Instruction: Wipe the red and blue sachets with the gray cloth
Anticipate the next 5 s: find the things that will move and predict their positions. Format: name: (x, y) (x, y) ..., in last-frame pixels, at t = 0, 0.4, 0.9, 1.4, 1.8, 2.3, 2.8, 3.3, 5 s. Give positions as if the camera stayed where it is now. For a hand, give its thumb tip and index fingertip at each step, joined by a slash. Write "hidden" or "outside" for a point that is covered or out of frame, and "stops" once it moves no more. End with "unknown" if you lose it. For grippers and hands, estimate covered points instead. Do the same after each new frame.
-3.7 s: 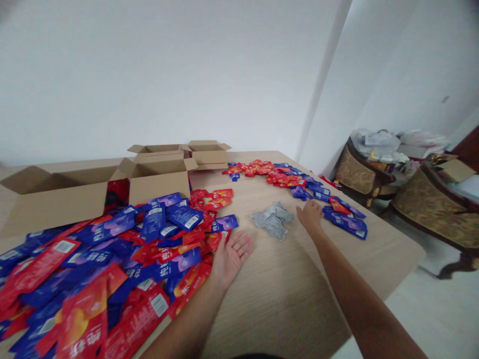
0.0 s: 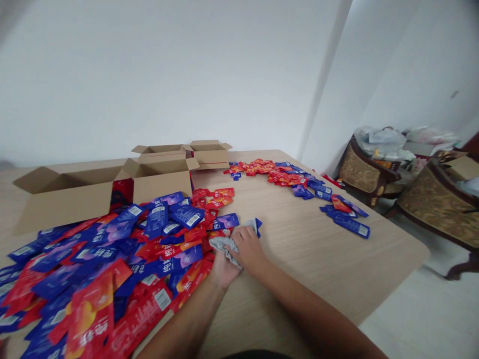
gray cloth: (228, 245) (262, 214) (267, 218) (267, 218) (267, 218) (267, 218) (267, 218) (267, 218) (264, 242)
blue sachet: (256, 226) (246, 239) (240, 231) (237, 218) (151, 225) stops
blue sachet: (302, 192) (302, 192) (302, 192) (302, 192) (302, 192) (302, 192) (293, 196) (296, 201) (240, 260)
left hand: (233, 237)/(238, 235) (240, 240)/(242, 233) (240, 237)/(249, 243) (245, 241)/(250, 252) (246, 240)/(251, 246) (244, 238)/(250, 244) (245, 239)/(251, 244) (241, 237)/(247, 238) (231, 233)/(237, 229)
right hand: (228, 246)/(232, 239) (262, 216)/(267, 206) (248, 227)/(249, 234) (241, 211)/(242, 218) (246, 203)/(251, 195) (294, 200)/(296, 195) (290, 208)/(291, 203) (293, 204)/(300, 198) (270, 244)/(268, 242)

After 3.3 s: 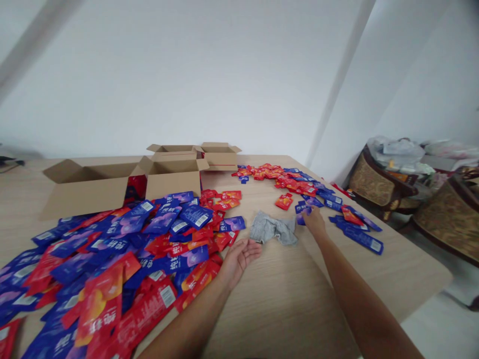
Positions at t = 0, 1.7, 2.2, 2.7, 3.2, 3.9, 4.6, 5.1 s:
gray cloth: (272, 228) (272, 248) (216, 298) (240, 241) (268, 230) stops
blue sachet: (306, 208) (246, 265) (242, 269) (239, 273) (243, 269) (155, 253) (153, 298) (153, 298)
red sachet: (284, 201) (284, 201) (284, 201) (284, 201) (284, 201) (284, 201) (272, 207) (241, 247)
left hand: (247, 241)/(253, 242) (238, 236)/(243, 232) unknown
right hand: (302, 211)/(309, 206) (277, 250)/(274, 248) (230, 312)/(220, 304) (246, 250)/(241, 244) (256, 241)/(258, 243) (263, 202)/(265, 194) (279, 211)/(279, 212) (271, 230)/(266, 226)

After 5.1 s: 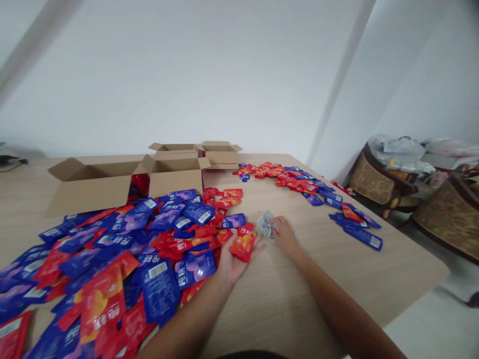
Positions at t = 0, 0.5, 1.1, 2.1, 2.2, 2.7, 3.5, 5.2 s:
gray cloth: (266, 225) (252, 238) (234, 258) (274, 226) (274, 226) (274, 226) (274, 226) (235, 249)
red sachet: (243, 242) (245, 252) (250, 230) (236, 220) (210, 210) (172, 284) stops
blue sachet: (313, 198) (313, 198) (313, 198) (313, 198) (313, 198) (311, 197) hidden (251, 226)
right hand: (272, 226)/(268, 222) (253, 236)/(248, 232) (235, 262)/(231, 256) (236, 217)/(233, 216) (235, 202)/(229, 197) (308, 204)/(313, 199) unknown

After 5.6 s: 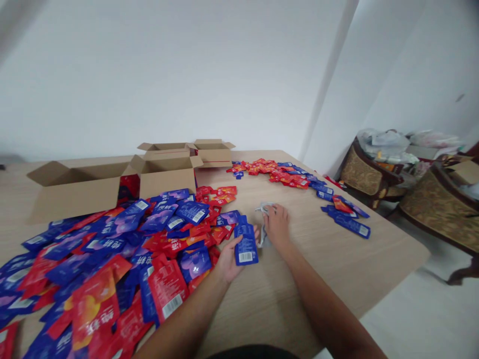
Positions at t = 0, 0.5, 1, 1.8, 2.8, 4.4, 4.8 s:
gray cloth: (263, 217) (273, 220) (273, 220) (273, 220) (227, 248) (271, 224) (271, 224)
blue sachet: (245, 242) (233, 218) (177, 273) stops
blue sachet: (352, 224) (352, 224) (352, 224) (291, 219) hidden (238, 239) (203, 203)
left hand: (243, 236)/(250, 229) (227, 228)/(242, 225) (232, 228)/(244, 225) (233, 228)/(245, 226) unknown
right hand: (264, 215)/(265, 210) (236, 215)/(237, 214) (307, 203)/(317, 196) (287, 217)/(289, 209) (240, 248)/(236, 242) (243, 234)/(246, 234) (236, 195)/(233, 190)

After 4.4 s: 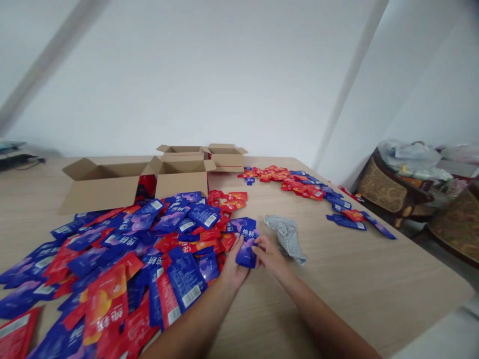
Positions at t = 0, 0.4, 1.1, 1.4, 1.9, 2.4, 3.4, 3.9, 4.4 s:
gray cloth: (286, 235) (286, 235) (286, 235) (286, 235) (286, 235) (275, 227) (281, 256) (251, 245) (277, 240)
blue sachet: (248, 247) (215, 207) (210, 215) stops
red sachet: hidden hidden (290, 188) (280, 197) (291, 211) (248, 246) (252, 251) (239, 257) (248, 246)
left hand: (245, 237)/(250, 235) (239, 235)/(252, 232) (242, 235)/(254, 235) (241, 235)/(254, 235) (243, 235)/(255, 234) (240, 234)/(252, 233) (253, 245)/(252, 234) (240, 238)/(249, 237) (244, 236)/(253, 233)
right hand: (254, 243)/(257, 243) (249, 201)/(246, 196) (293, 194)/(295, 188) (295, 206)/(290, 197) (292, 214)/(292, 207) (277, 236)/(271, 231) (283, 249)/(282, 248) (249, 249)/(243, 243) (253, 241)/(253, 242)

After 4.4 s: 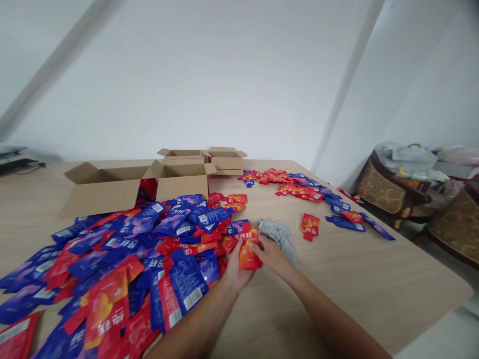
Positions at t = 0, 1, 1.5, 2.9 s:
gray cloth: (278, 237) (278, 237) (270, 249) (248, 239)
red sachet: (249, 248) (199, 282) stops
red sachet: (310, 225) (298, 217) (246, 248) (237, 262)
right hand: (254, 244)/(254, 245) (293, 222)/(301, 211) (274, 240)/(266, 233) (241, 255)/(235, 241)

